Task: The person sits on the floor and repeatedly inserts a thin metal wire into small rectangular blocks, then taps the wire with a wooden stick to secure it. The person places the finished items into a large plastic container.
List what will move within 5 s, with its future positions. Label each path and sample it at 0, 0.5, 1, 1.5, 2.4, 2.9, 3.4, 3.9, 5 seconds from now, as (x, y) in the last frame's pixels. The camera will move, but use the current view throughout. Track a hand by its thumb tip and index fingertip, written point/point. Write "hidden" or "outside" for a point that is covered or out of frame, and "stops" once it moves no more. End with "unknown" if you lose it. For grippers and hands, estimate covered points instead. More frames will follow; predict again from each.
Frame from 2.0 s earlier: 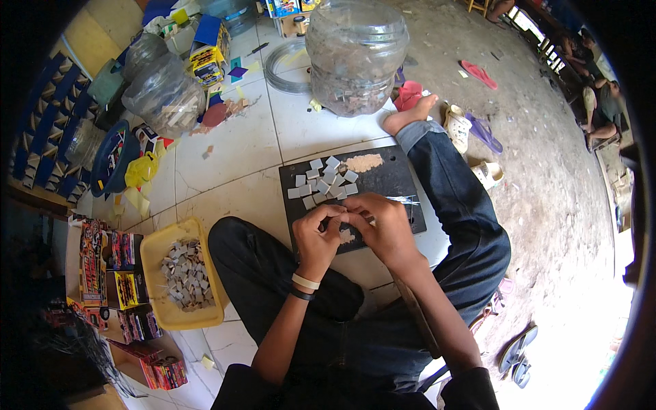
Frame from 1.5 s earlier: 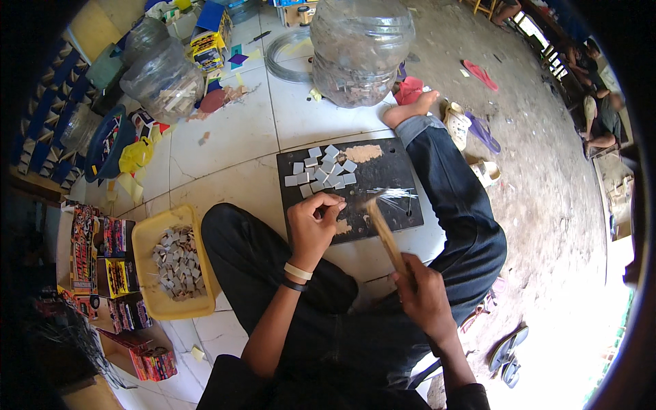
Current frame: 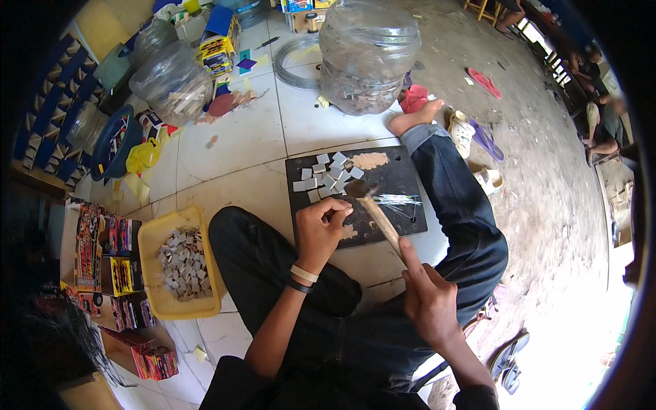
wooden-handled hammer: (393, 238) (393, 231) (405, 259) (438, 264) stops
small grey block: hidden hidden hidden (292, 187) (329, 206) (346, 225) (362, 218) (328, 196) (338, 202)
thin metal wire: hidden hidden hidden hidden (386, 194) (378, 206) (365, 214) (331, 192) (340, 200)
left hand: (345, 207)/(344, 209) (349, 203)/(348, 204) (201, 228)/(194, 224) (290, 193)/(293, 173) (339, 212)/(340, 188) (371, 214)/(371, 205) (362, 217)/(362, 208) (331, 197)/(328, 191) (336, 200)/(337, 193)
right hand: (407, 276)/(397, 236) (406, 267)/(397, 228) (398, 267)/(396, 247) (388, 200)/(386, 191) (392, 194)/(392, 191) (390, 199)/(384, 198) (367, 216)/(366, 206) (352, 215)/(355, 190) (345, 213)/(346, 195)

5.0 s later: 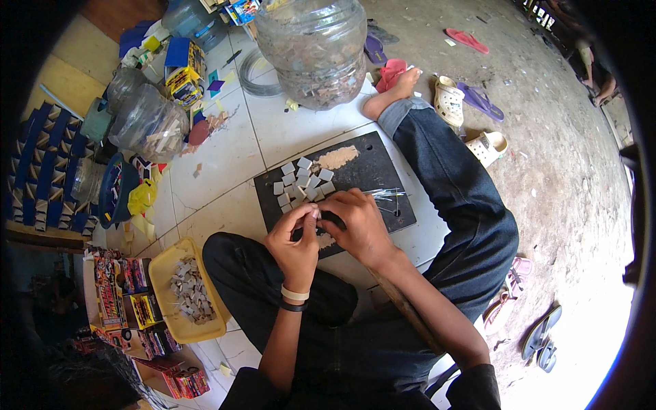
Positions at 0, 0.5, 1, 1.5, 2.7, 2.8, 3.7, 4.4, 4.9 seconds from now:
wooden-handled hammer: (398, 300) (354, 274) hidden hidden (355, 244) (343, 249) (352, 248) (352, 241) (371, 268)
thin metal wire: (317, 210) (311, 210) (304, 205) (321, 207) (325, 207) (324, 209) (324, 209) (327, 209) hidden
left hand: (313, 211)/(312, 204) (311, 216)/(308, 204) (302, 212)/(299, 201) (315, 207)/(314, 200) (318, 208)/(321, 201) (318, 210)/(320, 202) (319, 212)/(319, 204) (322, 212)/(297, 183) (189, 263)/(184, 254)
right hand: (325, 223)/(322, 204) (373, 271)/(385, 242) (329, 223)/(328, 213) (331, 219)/(328, 206) (387, 274)/(385, 233) (395, 277)/(377, 233) (397, 279)/(374, 238) (396, 279)/(368, 229) (385, 292)/(380, 259)

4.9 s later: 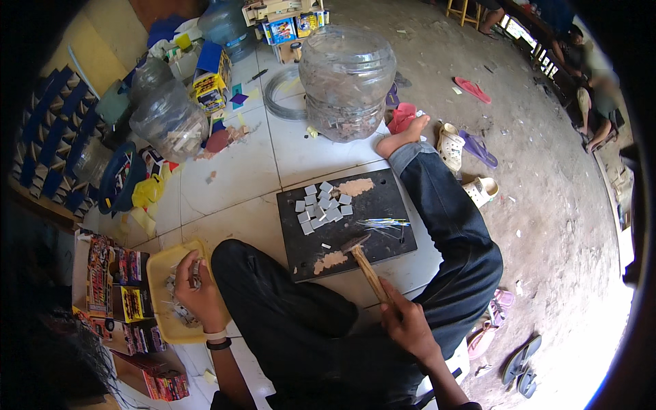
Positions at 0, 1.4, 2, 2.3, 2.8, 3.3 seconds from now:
wooden-handled hammer: (376, 285) (404, 333) stops
small grey block: hidden (322, 231) (335, 248) (337, 261) (331, 263) (330, 269)
thin metal wire: hidden (350, 228) (348, 249) (343, 261) (338, 263) (338, 270)
left hand: (199, 263)/(195, 254) (330, 240)/(330, 220) (329, 244)/(330, 243) (328, 257)/(329, 254) (321, 258)/(324, 258) (322, 262)/(321, 262)
right hand: (384, 309)/(382, 279) (358, 235)/(358, 227) (357, 258)/(354, 248) (352, 268)/(349, 258) (346, 277)/(345, 263) (346, 279)/(344, 268)

